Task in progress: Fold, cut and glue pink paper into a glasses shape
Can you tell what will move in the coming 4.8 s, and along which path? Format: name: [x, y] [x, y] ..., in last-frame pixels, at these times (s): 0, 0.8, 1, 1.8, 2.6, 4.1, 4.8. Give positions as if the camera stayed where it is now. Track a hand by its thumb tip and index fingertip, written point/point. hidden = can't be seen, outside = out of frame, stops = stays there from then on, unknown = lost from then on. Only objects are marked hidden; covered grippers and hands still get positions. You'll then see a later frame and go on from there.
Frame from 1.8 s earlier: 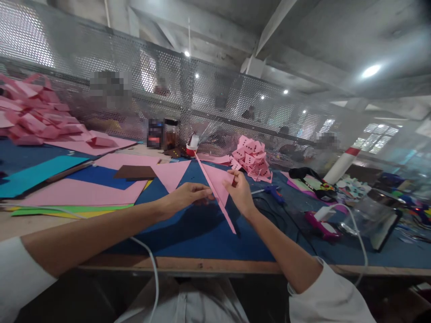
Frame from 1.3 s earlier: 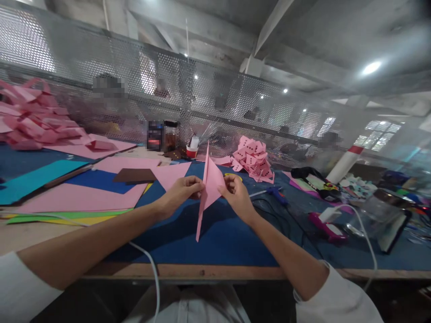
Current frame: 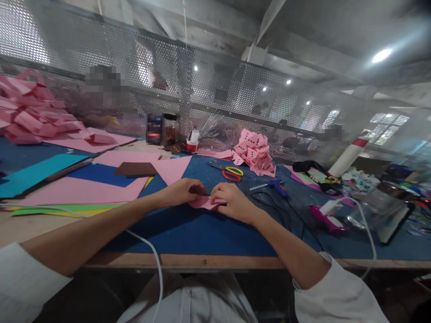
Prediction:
folded pink paper piece: [204, 203] [202, 203] [202, 203] [205, 203] [210, 204] [206, 199] [205, 192]
blue hot glue gun: [277, 187] [277, 187] [277, 187] [277, 187] [277, 187] [275, 184] [278, 169]
left hand: [199, 198]/[206, 195] [200, 197]/[206, 195] [201, 196]/[207, 196] [204, 197]/[209, 197] [203, 216]/[212, 212] [189, 197]/[192, 197] [187, 191]/[187, 192]
right hand: [212, 207]/[211, 204] [208, 203]/[210, 206] [209, 203]/[212, 204] [211, 203]/[213, 200] [215, 199]/[211, 199] [276, 186]/[281, 183] [280, 174]/[279, 178]

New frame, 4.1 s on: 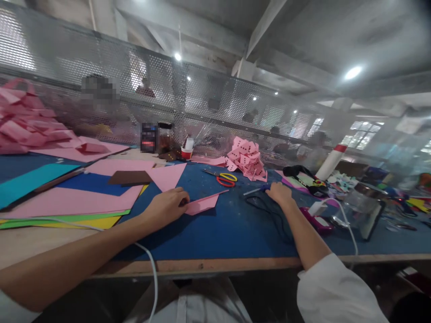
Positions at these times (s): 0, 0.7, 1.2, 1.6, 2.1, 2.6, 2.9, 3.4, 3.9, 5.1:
blue hot glue gun: [267, 188] [269, 173] [242, 162] [216, 183] [211, 193] [215, 193] [219, 192] [214, 200] stops
left hand: [186, 203]/[188, 204] [183, 198]/[183, 199] [182, 200]/[185, 198] [177, 200]/[180, 201] [180, 201]/[182, 201] [184, 205]/[183, 207] [182, 206]/[183, 205] [183, 212]/[186, 211] stops
right hand: [268, 189]/[273, 187] [271, 178]/[271, 182] [239, 172]/[237, 170] [211, 191]/[209, 191] [209, 203]/[207, 203] [212, 204]/[211, 204] [215, 204]/[216, 206] [212, 211]/[214, 213] [211, 212]/[211, 213] [212, 210]/[209, 210]

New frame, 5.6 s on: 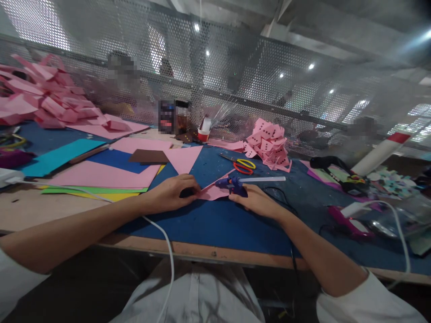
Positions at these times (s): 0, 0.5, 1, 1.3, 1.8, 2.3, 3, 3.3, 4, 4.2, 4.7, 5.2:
blue hot glue gun: [233, 184] [235, 182] [235, 182] [235, 181] [245, 173] [285, 168] [289, 178] [291, 184] stops
left hand: [197, 196]/[200, 195] [199, 196]/[201, 194] [198, 196]/[201, 194] [198, 196]/[201, 194] [199, 196]/[201, 194] [199, 197]/[201, 195] [198, 198]/[203, 197] [198, 198]/[204, 198] [198, 191]/[208, 191] [200, 187]/[211, 190] [201, 184]/[210, 191] [199, 183]/[210, 190]
right hand: [230, 195]/[231, 197] [233, 192]/[237, 198] [233, 193]/[237, 198] [233, 192]/[240, 198] [239, 183]/[240, 185] [287, 173]/[290, 172] [268, 181]/[265, 177] [221, 181]/[214, 180] [222, 182]/[217, 183] stops

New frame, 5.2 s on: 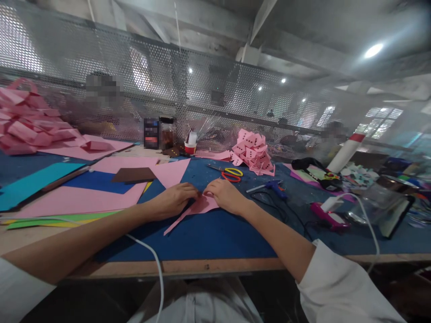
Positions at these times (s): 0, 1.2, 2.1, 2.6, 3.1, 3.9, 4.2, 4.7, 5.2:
left hand: [188, 197]/[200, 202] [193, 204]/[200, 203] [193, 204]/[199, 206] [192, 204]/[201, 204] [191, 203]/[199, 204] [191, 203]/[199, 204] [189, 206]/[199, 204] [187, 209]/[199, 205] [188, 210]/[200, 205]
right hand: [210, 193]/[205, 195] [210, 194]/[204, 196] [213, 191]/[208, 193] [214, 189]/[209, 191] stops

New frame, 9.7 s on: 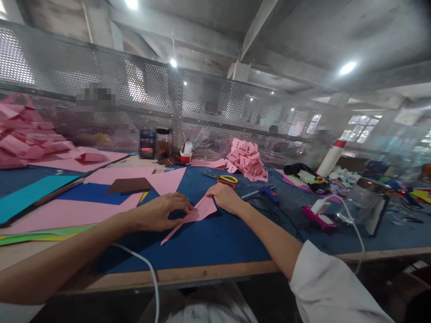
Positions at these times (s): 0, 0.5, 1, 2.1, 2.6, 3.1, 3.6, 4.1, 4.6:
left hand: [182, 220]/[193, 216] [179, 221]/[192, 216] [177, 223]/[191, 216] [180, 223]/[192, 216] [180, 221]/[190, 212] [181, 215]/[188, 213] [185, 205]/[190, 207] [187, 206]/[195, 206] [198, 227]/[210, 220]
right hand: [211, 195]/[205, 197] [212, 195]/[205, 197] [211, 196]/[203, 198] [208, 197]/[202, 199] [212, 198]/[208, 200] [217, 202]/[215, 206] [212, 222]/[214, 217] [209, 213]/[213, 215] [212, 212]/[211, 207]

